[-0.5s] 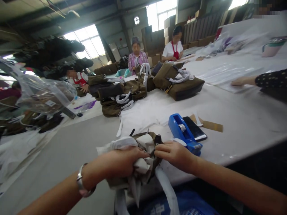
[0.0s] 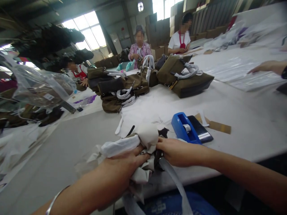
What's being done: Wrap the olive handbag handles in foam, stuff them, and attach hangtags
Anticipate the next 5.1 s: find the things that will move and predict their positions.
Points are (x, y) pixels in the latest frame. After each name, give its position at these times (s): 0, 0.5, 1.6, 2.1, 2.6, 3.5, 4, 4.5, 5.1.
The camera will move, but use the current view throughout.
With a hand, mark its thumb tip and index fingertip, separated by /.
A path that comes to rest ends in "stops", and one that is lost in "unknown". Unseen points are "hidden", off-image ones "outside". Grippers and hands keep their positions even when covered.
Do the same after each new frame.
olive handbag with foam-wrapped handles: (146, 164) (133, 159) (144, 169) (146, 178) (144, 168) (141, 161) (143, 158) (139, 164) (144, 156)
grey stuffing paper sheet: (141, 155) (141, 155) hidden hidden (153, 172) hidden hidden (141, 171) hidden
left hand: (128, 171)/(153, 155) (132, 155)/(147, 140) unknown
right hand: (167, 151)/(152, 150) (154, 147)/(144, 133) (168, 174)/(168, 154) (161, 151)/(157, 147) (165, 143)/(161, 136) (150, 180)/(149, 177) (153, 170)/(152, 168) (158, 162)/(154, 160) (140, 181)/(134, 184)

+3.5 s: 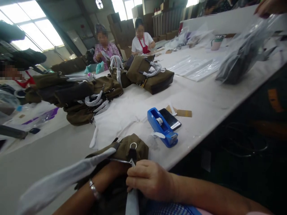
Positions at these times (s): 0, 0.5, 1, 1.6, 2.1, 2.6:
olive handbag with foam-wrapped handles: (117, 170) (117, 168) (115, 176) (122, 163) (111, 171) (114, 173)
grey stuffing paper sheet: hidden hidden (121, 181) hidden hidden (117, 172)
grey stuffing paper sheet: (45, 164) (45, 164) (45, 164) (45, 164) (45, 164) outside
right hand: (125, 189)/(124, 186) (127, 177)/(128, 174) (131, 167)/(128, 166) (122, 192)/(116, 198) (86, 178)/(87, 166) outside

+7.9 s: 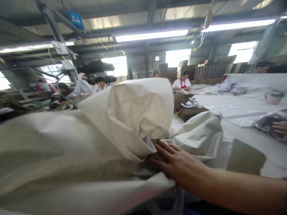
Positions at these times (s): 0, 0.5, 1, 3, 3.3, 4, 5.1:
olive handbag with foam-wrapped handles: hidden (167, 180) (159, 163) stops
grey stuffing paper sheet: (130, 143) (144, 148) (156, 153) (153, 152) (153, 152) (156, 146) (159, 146)
coiled black shoulder strap: hidden hidden hidden (159, 142) (153, 140) (149, 137) (148, 136)
left hand: (166, 174)/(163, 155) (168, 165)/(162, 169) (135, 143)/(144, 137) (148, 144)/(153, 147) (147, 145)/(150, 148) (146, 149)/(149, 149) (157, 135)/(154, 142)

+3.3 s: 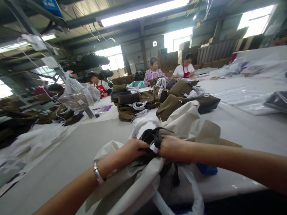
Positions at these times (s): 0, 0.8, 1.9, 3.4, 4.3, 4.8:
grey stuffing paper sheet: (155, 164) (156, 153) (159, 157) (153, 157) (146, 165) (142, 157)
coiled black shoulder strap: (152, 145) (148, 140) (147, 141) hidden hidden hidden
left hand: (146, 152)/(149, 155) (145, 157)/(149, 155) (157, 139)/(155, 147) unknown
right hand: (161, 155)/(157, 155) (167, 143)/(156, 140) (166, 152)/(149, 140) (159, 144)/(156, 144) (153, 176)/(137, 156) (150, 154)/(134, 146)

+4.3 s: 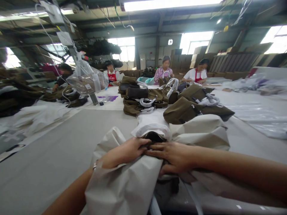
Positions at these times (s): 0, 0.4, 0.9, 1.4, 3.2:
olive handbag with foam-wrapped handles: (164, 182) (164, 182) (164, 182) (148, 166) (151, 167)
grey stuffing paper sheet: (155, 164) (151, 156) (157, 150) (163, 144) (200, 153)
right hand: (161, 178)/(145, 153) (158, 154)/(142, 142) unknown

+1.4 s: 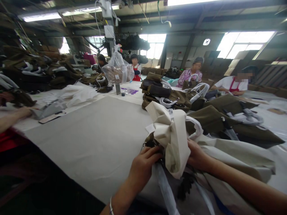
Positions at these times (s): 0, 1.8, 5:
olive handbag with foam-wrapped handles: (164, 161) (170, 163) (174, 162)
grey stuffing paper sheet: (184, 146) (228, 169) hidden
left hand: (154, 157)/(162, 155) (172, 121)/(173, 117) (154, 151)/(158, 151)
right hand: (175, 153)/(169, 134) (173, 178)/(158, 167) (159, 163)/(163, 167)

